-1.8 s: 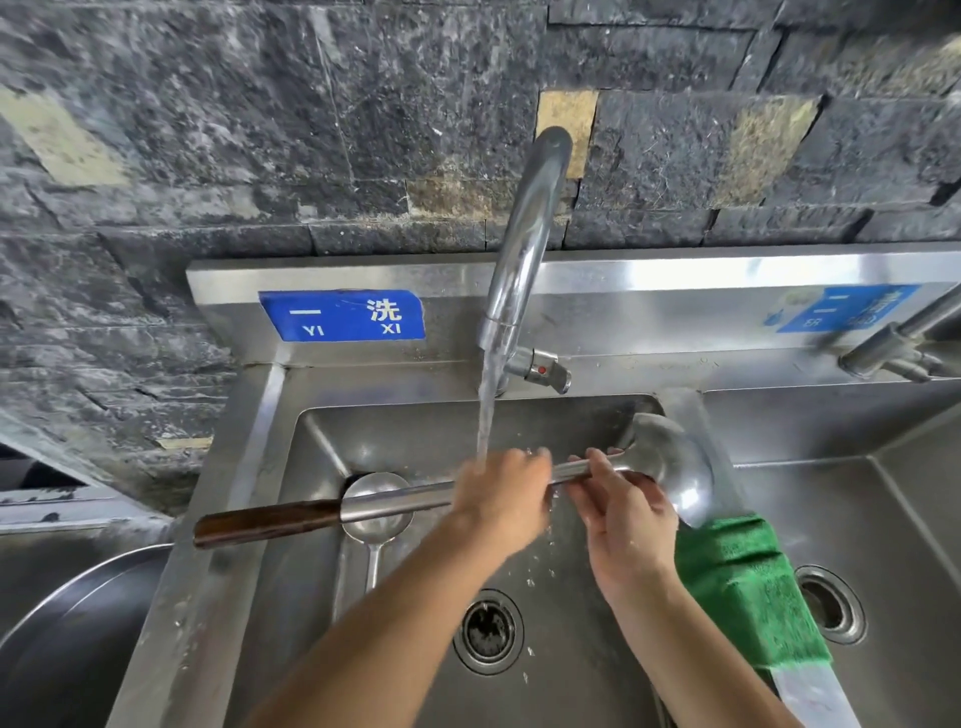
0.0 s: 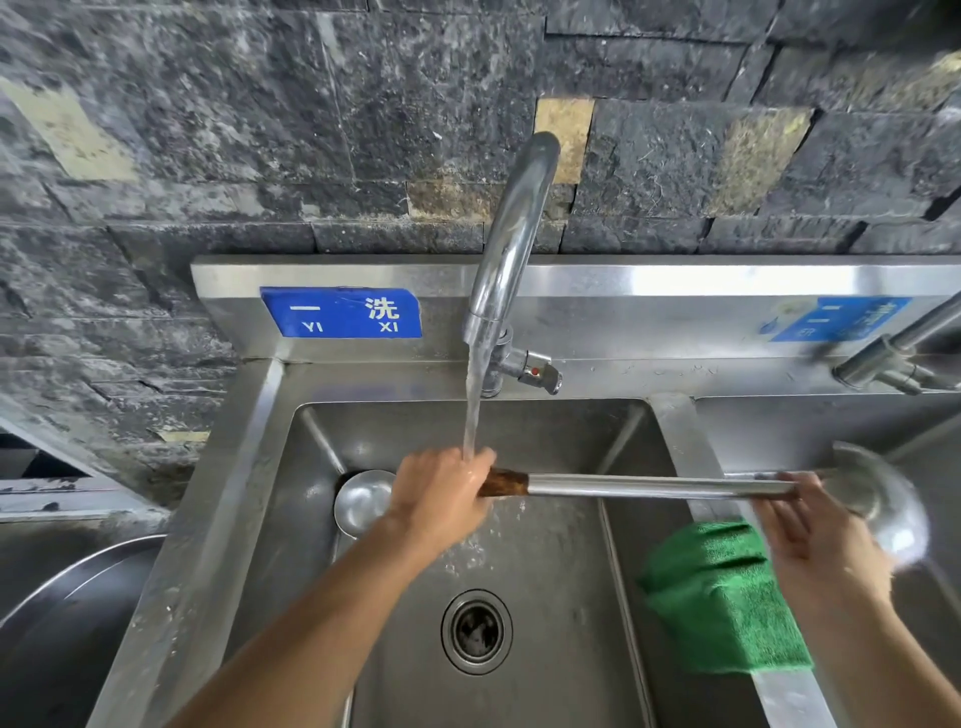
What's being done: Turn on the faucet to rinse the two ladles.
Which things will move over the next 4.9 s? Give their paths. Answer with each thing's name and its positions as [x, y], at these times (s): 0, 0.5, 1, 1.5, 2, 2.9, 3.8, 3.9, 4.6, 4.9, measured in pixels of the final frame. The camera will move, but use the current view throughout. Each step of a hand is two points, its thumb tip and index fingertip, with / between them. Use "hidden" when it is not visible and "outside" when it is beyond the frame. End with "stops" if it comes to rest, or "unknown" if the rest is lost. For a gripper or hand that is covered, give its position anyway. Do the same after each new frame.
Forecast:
steel ladle with dark brown wooden handle: [661, 486] [375, 496] [241, 548] [297, 553] [390, 507] outside [907, 660] [890, 659] [828, 671] [880, 686]
left hand: [493, 481]/[488, 466] [440, 486]/[431, 481] [337, 538]/[329, 531] [339, 545]/[318, 542] [494, 486]/[465, 493] [923, 504]/[950, 550] [817, 604]/[813, 604] [810, 610]/[813, 611] [782, 629]/[768, 627] [814, 595]/[814, 611]
right hand: [785, 478]/[750, 460] [523, 472]/[507, 472] [445, 491]/[432, 498] [477, 455]/[460, 483] [626, 449]/[618, 467] unknown

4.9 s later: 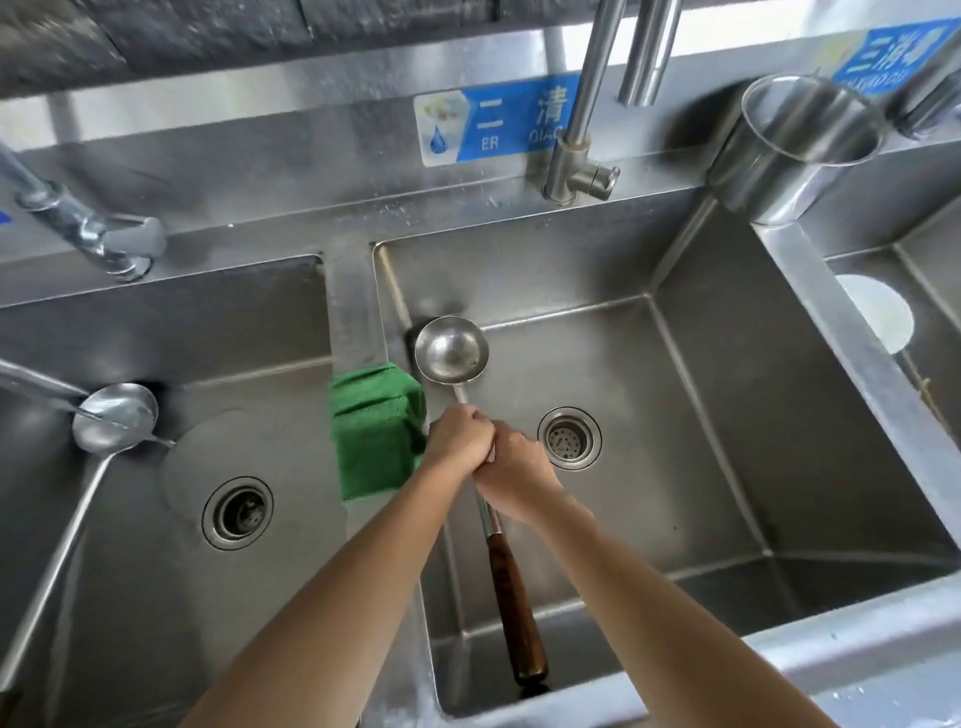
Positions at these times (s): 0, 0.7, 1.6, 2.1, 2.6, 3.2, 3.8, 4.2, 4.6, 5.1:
steel ladle with dark brown wooden handle: [482, 488] [415, 523] stops
steel ladle with light brown wooden handle: [54, 570] [54, 570] [55, 590] outside outside outside outside outside outside outside
left hand: [480, 419]/[489, 433] [95, 422]/[71, 371] [64, 506]/[77, 521] [26, 487]/[24, 511] outside outside outside outside outside outside
right hand: [486, 463]/[480, 441] [127, 426]/[175, 358] [93, 504]/[144, 458] [92, 443]/[129, 427] [60, 414]/[110, 395] outside/[60, 413] [6, 403]/[82, 378] outside/[64, 363] [2, 400]/[86, 350] outside/[69, 382]

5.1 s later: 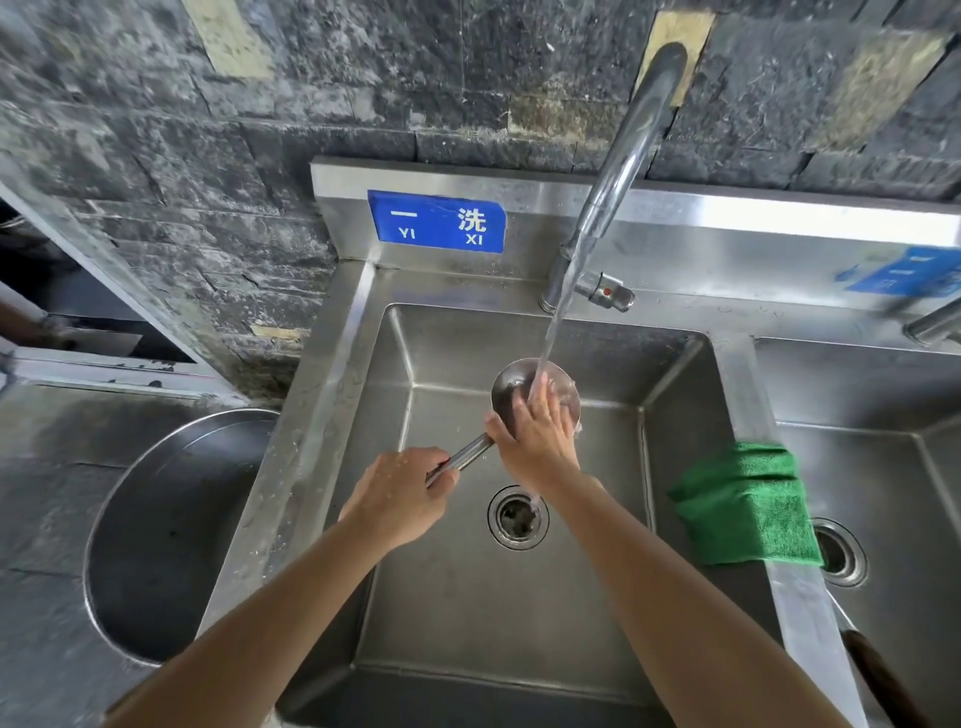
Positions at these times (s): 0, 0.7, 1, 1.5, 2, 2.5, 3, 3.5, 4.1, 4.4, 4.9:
steel ladle with light brown wooden handle: [383, 518] [381, 486] [335, 477] [338, 488] [339, 475] [417, 424] [549, 378] [700, 376] [564, 379] [437, 378] [347, 412]
left hand: [451, 466]/[431, 490] [471, 437]/[460, 428] [476, 417]/[438, 424] [484, 429]/[446, 439] [488, 420]/[451, 427] [553, 384]/[524, 380] [529, 388]/[498, 372] [509, 382]/[511, 367] [542, 374]/[540, 360] [483, 376]/[479, 369] [458, 391]/[437, 383]
right hand: [491, 411]/[513, 386] [508, 413]/[510, 396] [528, 420]/[531, 446] [509, 381]/[509, 386] [501, 381]/[498, 374] [584, 362]/[566, 366] [650, 366]/[644, 364] [813, 365]/[808, 362] [666, 379]/[659, 372] [533, 367]/[527, 362] [547, 381]/[537, 379]

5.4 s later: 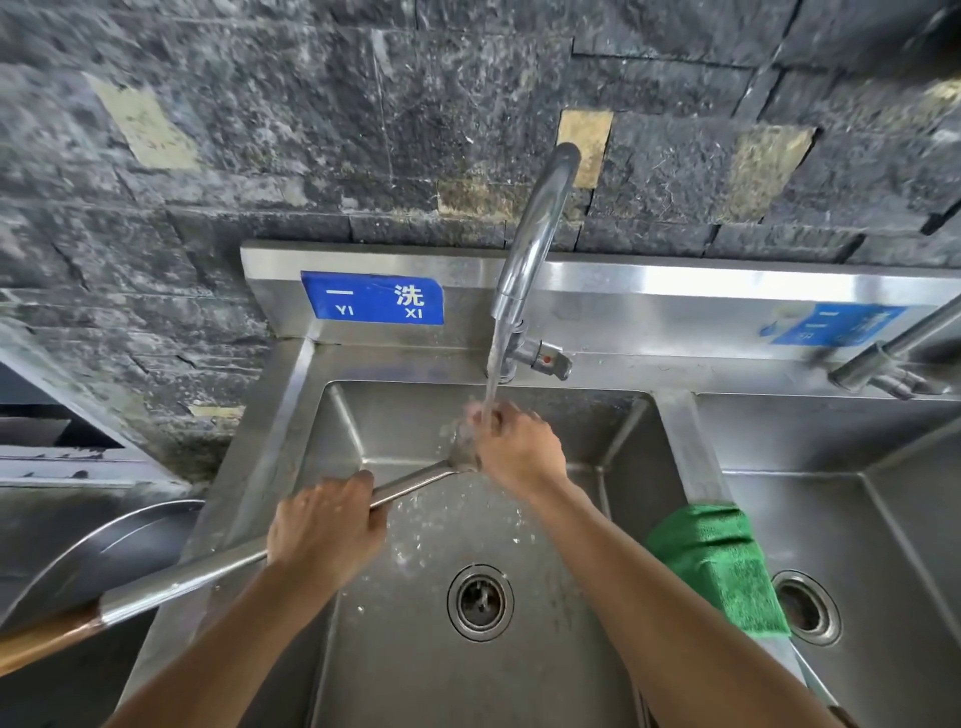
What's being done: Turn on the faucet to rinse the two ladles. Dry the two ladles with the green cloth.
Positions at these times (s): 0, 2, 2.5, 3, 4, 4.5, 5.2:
steel ladle with light brown wooden handle: [270, 545] [482, 465] [284, 555] [354, 590] [515, 622] [547, 619] [581, 591]
green cloth: [721, 567] [721, 567] [721, 567] [721, 567] [713, 569] [718, 560] [829, 396]
left hand: [388, 487]/[372, 486] [515, 463]/[515, 450] [415, 491]/[389, 496] [415, 531]/[395, 562] [572, 575]/[566, 607] [596, 560]/[581, 590] [624, 518]/[629, 540]
right hand: [479, 405]/[484, 427] [583, 449]/[579, 450] [586, 364]/[579, 390] [524, 360]/[539, 357] [721, 558]/[730, 575] [730, 544]/[725, 551] [855, 376]/[802, 365]

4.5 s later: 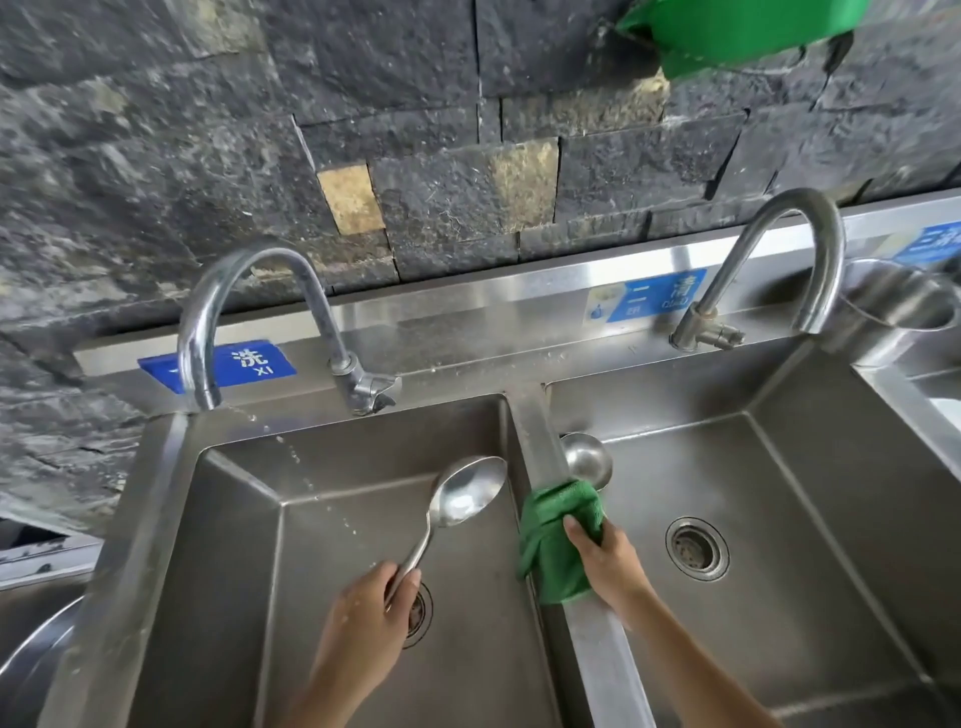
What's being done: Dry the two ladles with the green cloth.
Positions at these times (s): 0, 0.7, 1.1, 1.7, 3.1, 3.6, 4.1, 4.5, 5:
steel ladle with light brown wooden handle: [365, 638] [356, 617] [400, 654] [409, 678] [356, 671] [343, 675] [343, 674] [364, 649] [384, 630]
green cloth: [560, 537] [552, 398] [416, 471] [440, 475] [390, 475] [372, 464] [434, 513] [416, 450] [412, 468]
left hand: [414, 573]/[402, 603] [400, 541]/[404, 559] [423, 570]/[439, 595] [429, 575]/[444, 602] [422, 544]/[403, 572] [410, 559]/[391, 585] [409, 562]/[393, 592] [422, 546]/[408, 579] [407, 491]/[406, 514]
right hand: [565, 522]/[565, 528] [545, 384]/[535, 372] [380, 481]/[428, 419] [396, 474]/[440, 421] [388, 485]/[378, 454] [419, 467]/[404, 439] [425, 421]/[413, 398] [402, 481]/[395, 446] [440, 442]/[425, 456]

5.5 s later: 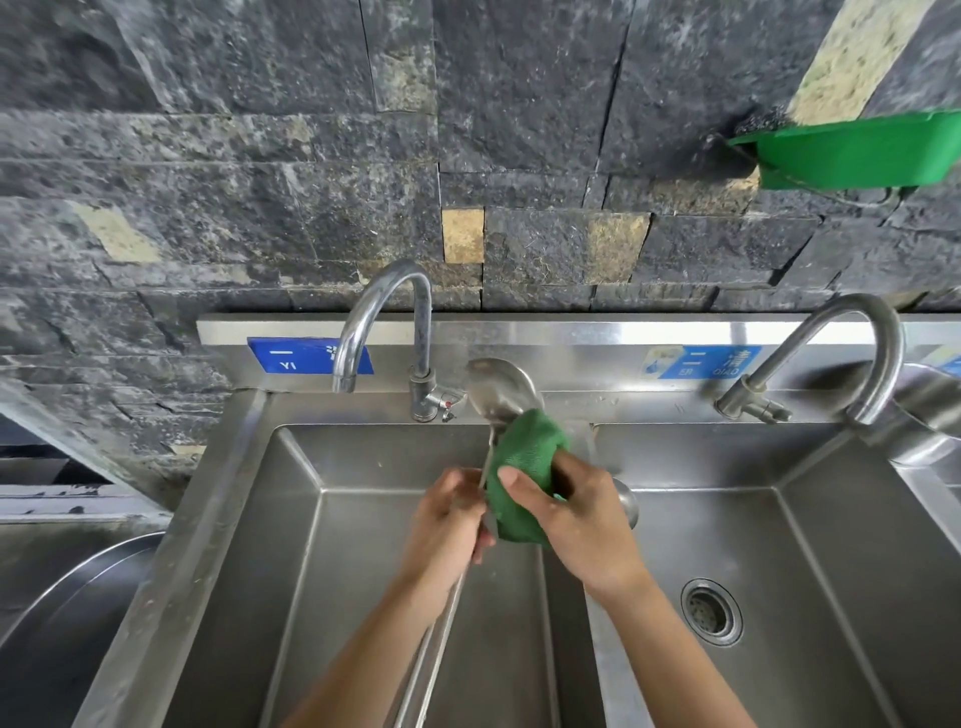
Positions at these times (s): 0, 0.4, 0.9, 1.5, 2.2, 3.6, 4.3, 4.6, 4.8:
steel ladle with light brown wooden handle: [452, 600] [481, 612] [499, 597] [525, 490] [546, 487] [597, 278] [553, 289] [526, 352] [510, 434]
green cloth: [526, 473] [512, 503] [524, 476] [521, 440] [526, 458] [696, 506] [752, 538] [819, 507] [777, 379]
left hand: [478, 497]/[489, 499] [501, 534]/[518, 534] [536, 526]/[541, 497] [528, 506]/[532, 528] [552, 517]/[552, 538] [509, 80]/[531, 121] [411, 136]/[433, 130] [410, 131]/[465, 204] [517, 223]/[537, 275]
right hand: [503, 469]/[515, 481] [491, 480]/[507, 461] [533, 454]/[519, 467] [519, 427]/[514, 433] [533, 437]/[526, 441] [641, 465]/[677, 435] [759, 532]/[751, 488] [826, 480]/[809, 420] [779, 358]/[808, 292]

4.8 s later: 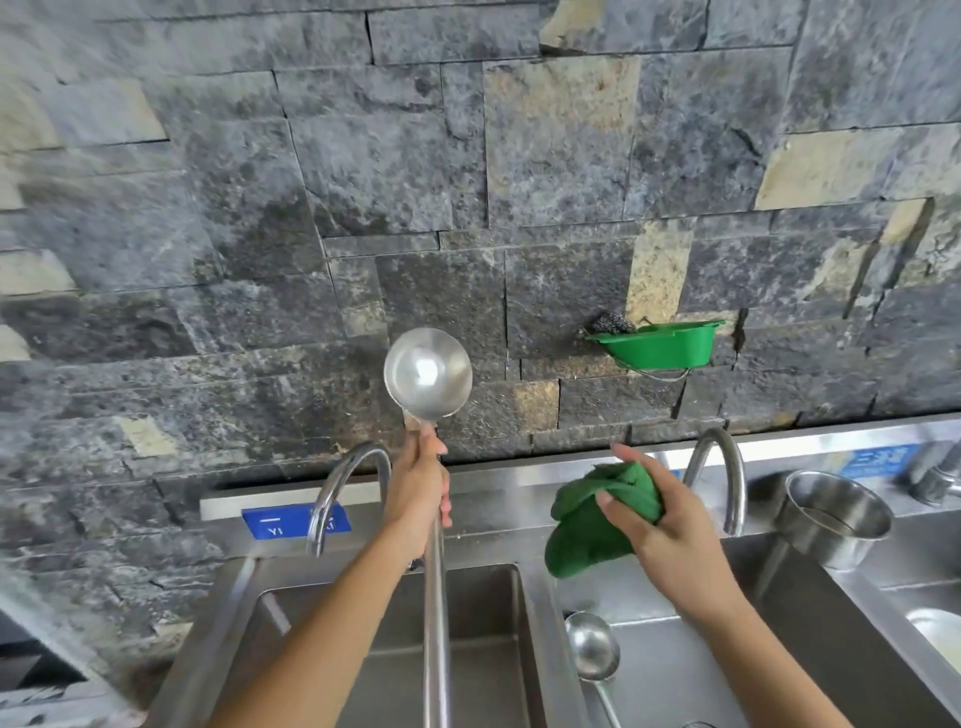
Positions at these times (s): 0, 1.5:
steel ladle with light brown wooden handle: [434, 578] outside
green cloth: [601, 516] outside
left hand: [427, 423]/[450, 452] [647, 566]/[672, 600]
right hand: [599, 501]/[608, 455] [760, 704]/[713, 694]

